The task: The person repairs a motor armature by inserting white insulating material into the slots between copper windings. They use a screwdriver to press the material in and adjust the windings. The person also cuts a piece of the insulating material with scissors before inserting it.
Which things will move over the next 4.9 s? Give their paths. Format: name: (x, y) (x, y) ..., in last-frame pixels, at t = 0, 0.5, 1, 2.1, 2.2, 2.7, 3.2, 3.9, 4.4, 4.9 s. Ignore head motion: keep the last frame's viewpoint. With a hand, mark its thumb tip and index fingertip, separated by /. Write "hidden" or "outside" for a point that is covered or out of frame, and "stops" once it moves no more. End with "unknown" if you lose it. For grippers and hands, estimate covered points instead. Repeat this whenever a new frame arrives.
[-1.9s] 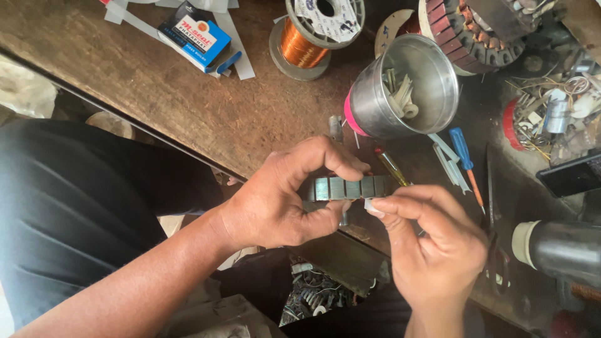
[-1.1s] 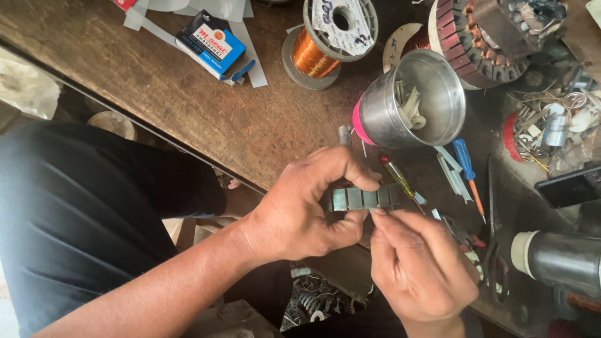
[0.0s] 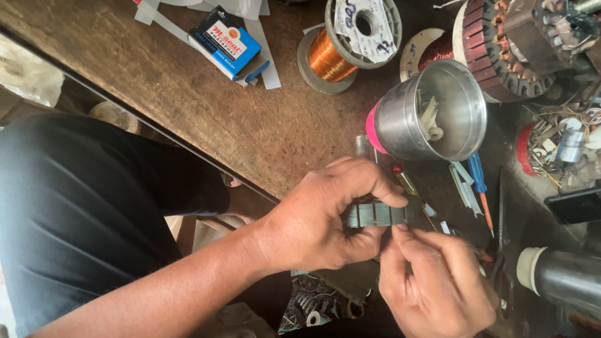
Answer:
small motor armature with copper windings: (377, 215) (384, 223) (388, 232) (418, 252) (419, 258) (418, 267) (416, 265) (414, 267) (419, 259) (430, 262)
small white insulation piece: (397, 227) (399, 236) (401, 246) (413, 272) (414, 278) (416, 287) (412, 283) (420, 289) (425, 278) hidden
left hand: (376, 232)/(394, 205) (383, 243)/(404, 209) (382, 248)/(400, 220) (393, 291)/(409, 232) (395, 293)/(410, 236) (398, 302)/(413, 250) (392, 295)/(408, 250) (406, 298)/(418, 258) (410, 284)/(424, 248) (413, 289)/(450, 239)
right hand: (409, 219)/(405, 227) (405, 232)/(404, 231) (407, 248)/(412, 242) (413, 285)/(458, 244) (416, 292)/(462, 253) (416, 301)/(465, 262) (411, 294)/(462, 260) (422, 297)/(452, 263) (427, 290)/(456, 254) (426, 284)/(469, 248)

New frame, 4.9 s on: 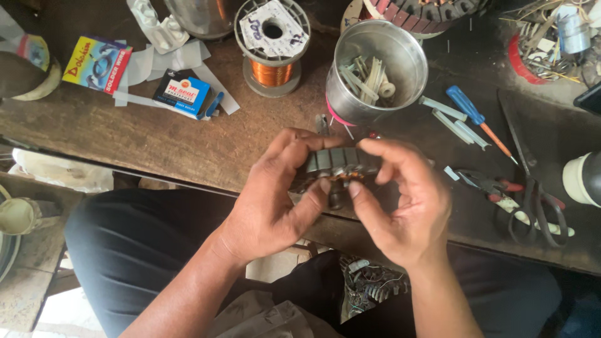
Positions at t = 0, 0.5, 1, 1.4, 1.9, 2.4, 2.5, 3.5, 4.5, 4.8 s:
small motor armature with copper windings: (336, 167) (338, 156) (350, 161) (362, 165) (339, 186) (319, 184) (307, 180) (308, 180) (382, 206) (390, 194)
yellow tester screwdriver with red cap: (393, 143) (393, 143) (393, 143) (393, 143) (393, 143) (393, 143) (393, 143) (393, 143) (419, 135) (466, 128)
left hand: (321, 188)/(334, 143) (328, 182)/(337, 134) (338, 193)/(348, 135) (343, 198)/(356, 140) (328, 236)/(312, 150) (241, 211)/(233, 113) (251, 218)/(220, 91) (285, 213)/(287, 134) (392, 268)/(375, 165) (385, 236)/(383, 138)
right hand: (354, 189)/(367, 147) (363, 160)/(365, 152) (372, 169)/(374, 160) (376, 174)/(379, 170) (367, 194)/(371, 177) (324, 200)/(336, 173) (321, 202)/(332, 175) (329, 214)/(339, 180) (462, 146)/(466, 129) (501, 139)/(516, 112)

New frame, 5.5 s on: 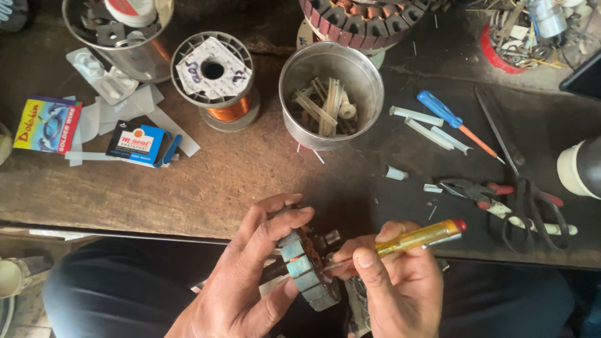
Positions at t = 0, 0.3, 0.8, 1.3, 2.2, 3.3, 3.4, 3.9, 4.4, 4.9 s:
small motor armature with copper windings: (306, 263) (309, 264) (310, 264) (311, 264) (313, 245) (356, 252) (357, 251) (350, 244) (329, 273) (326, 272)
yellow tester screwdriver with red cap: (413, 239) (409, 241) (413, 240) (412, 237) (421, 268) (387, 277) (384, 278) (539, 236) (442, 277) (445, 299)
left hand: (295, 286)/(304, 213) (298, 283)/(307, 213) (298, 286)/(308, 212) (299, 285)/(310, 210) (301, 260)/(313, 187) (346, 265)/(381, 197) (350, 262)/(383, 197) (340, 288)/(363, 195) (362, 328)/(309, 223) (356, 327)/(306, 224)
right hand: (363, 253)/(380, 231) (362, 256)/(377, 235) (360, 256)/(379, 235) (361, 254)/(377, 235) (387, 256)/(381, 241) (373, 278)/(381, 254) (376, 279)/(381, 254) (528, 245)/(471, 239) (388, 284)/(393, 273) (380, 299)/(392, 289)

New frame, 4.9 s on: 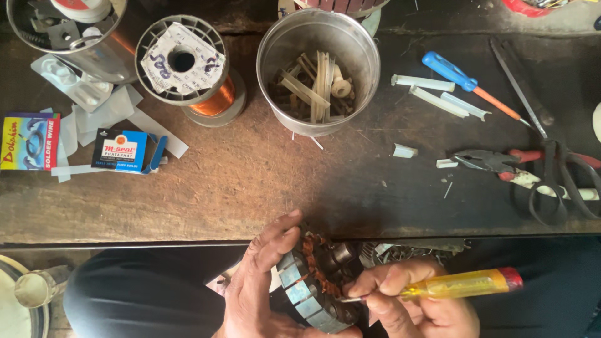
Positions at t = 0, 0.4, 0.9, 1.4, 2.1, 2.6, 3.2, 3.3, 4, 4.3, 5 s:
small motor armature with copper windings: (314, 280) (314, 282) (313, 275) (339, 264) (354, 303) (314, 288) (310, 269) (310, 273) (333, 323) (345, 305) (333, 305)
yellow tester screwdriver with red cap: (451, 285) (451, 288) (448, 275) (538, 286) (424, 323) (388, 322) (385, 312) (381, 317) outside outside (489, 330)
left hand: (349, 333)/(288, 232) (348, 333)/(291, 236) outside/(281, 228) (330, 319)/(334, 166) outside/(328, 285) (311, 323)/(294, 277) (308, 310)/(298, 260) (307, 312)/(297, 262) outside/(320, 296) (343, 327)/(321, 278) (339, 322)/(315, 275)
right hand: (378, 296)/(390, 284) (373, 296)/(384, 287) (380, 296)/(387, 286) (434, 275)/(439, 263) (390, 291)/(396, 282) (358, 278)/(352, 268) (354, 268)/(344, 256) (353, 276)/(341, 260) (389, 330)/(377, 316) outside (411, 289)/(436, 289)

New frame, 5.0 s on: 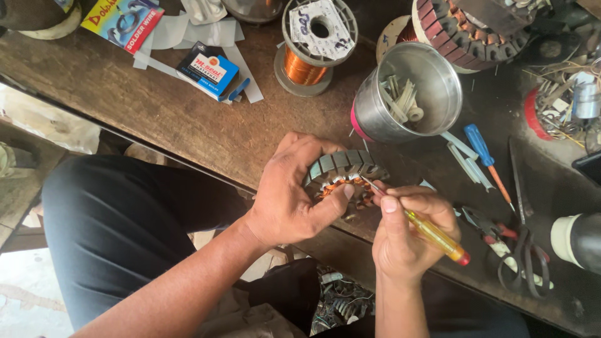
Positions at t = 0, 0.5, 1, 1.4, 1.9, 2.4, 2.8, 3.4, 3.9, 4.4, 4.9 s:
small motor armature with copper windings: (344, 180) (343, 178) (344, 173) (347, 185) (336, 191) (342, 186) (351, 199) (350, 213) (378, 229) (396, 229) (391, 224)
yellow tester screwdriver with red cap: (430, 231) (418, 237) (423, 238) (395, 268) (396, 260) (380, 282) (437, 208) (409, 201) (432, 235) (432, 232) (431, 226)
left hand: (343, 193)/(341, 157) (343, 192)/(342, 156) (342, 188)/(343, 154) (348, 201)/(347, 166) (346, 207)/(341, 172) (342, 202)/(338, 162) (347, 215)/(346, 162) (338, 194)/(347, 177) (350, 241)/(370, 203) (389, 256)/(407, 210) (377, 244)/(394, 204)
right hand: (389, 201)/(407, 201) (382, 201)/(397, 207) (382, 196)/(393, 204) (367, 207)/(380, 221) (355, 203)/(372, 212) (355, 214)/(369, 223) (397, 193)/(400, 162) (377, 213)/(372, 185) (401, 237)/(402, 214) (397, 250)/(403, 215) (392, 244)/(397, 212)

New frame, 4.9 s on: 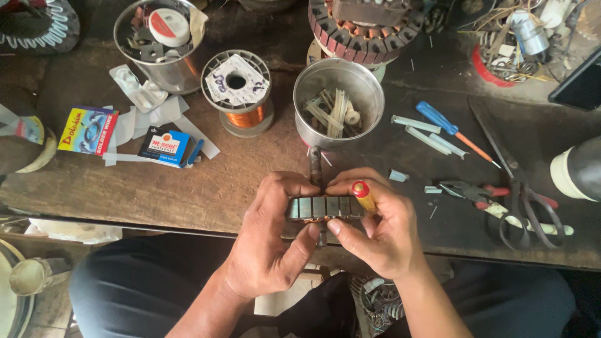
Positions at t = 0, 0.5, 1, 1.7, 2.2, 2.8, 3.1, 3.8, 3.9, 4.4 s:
small motor armature with copper windings: (323, 208) (322, 208) (323, 215) (309, 222) (312, 218) (320, 221) (332, 225) (338, 219) (338, 218) (339, 210)
yellow tester screwdriver with red cap: (365, 198) (368, 197) (483, 211) (414, 271) (408, 275) (414, 285) (445, 288) (441, 268) (439, 268) (432, 266)
left hand: (311, 230)/(311, 191) (311, 227)/(310, 191) (315, 246)/(307, 197) (315, 258)/(302, 204) (309, 257)/(303, 200) (319, 247)/(314, 204) (327, 249)/(325, 209) (332, 244)/(330, 210) (331, 243)/(329, 209) (330, 235)/(325, 202)
right hand: (334, 227)/(333, 196) (334, 228)/(333, 195) (450, 219)/(412, 215) (339, 244)/(364, 234) (332, 240)/(355, 238) (336, 243)/(366, 246) (362, 251)/(389, 251) (365, 235)/(391, 241) (364, 234)/(390, 240) (359, 225)/(382, 233)

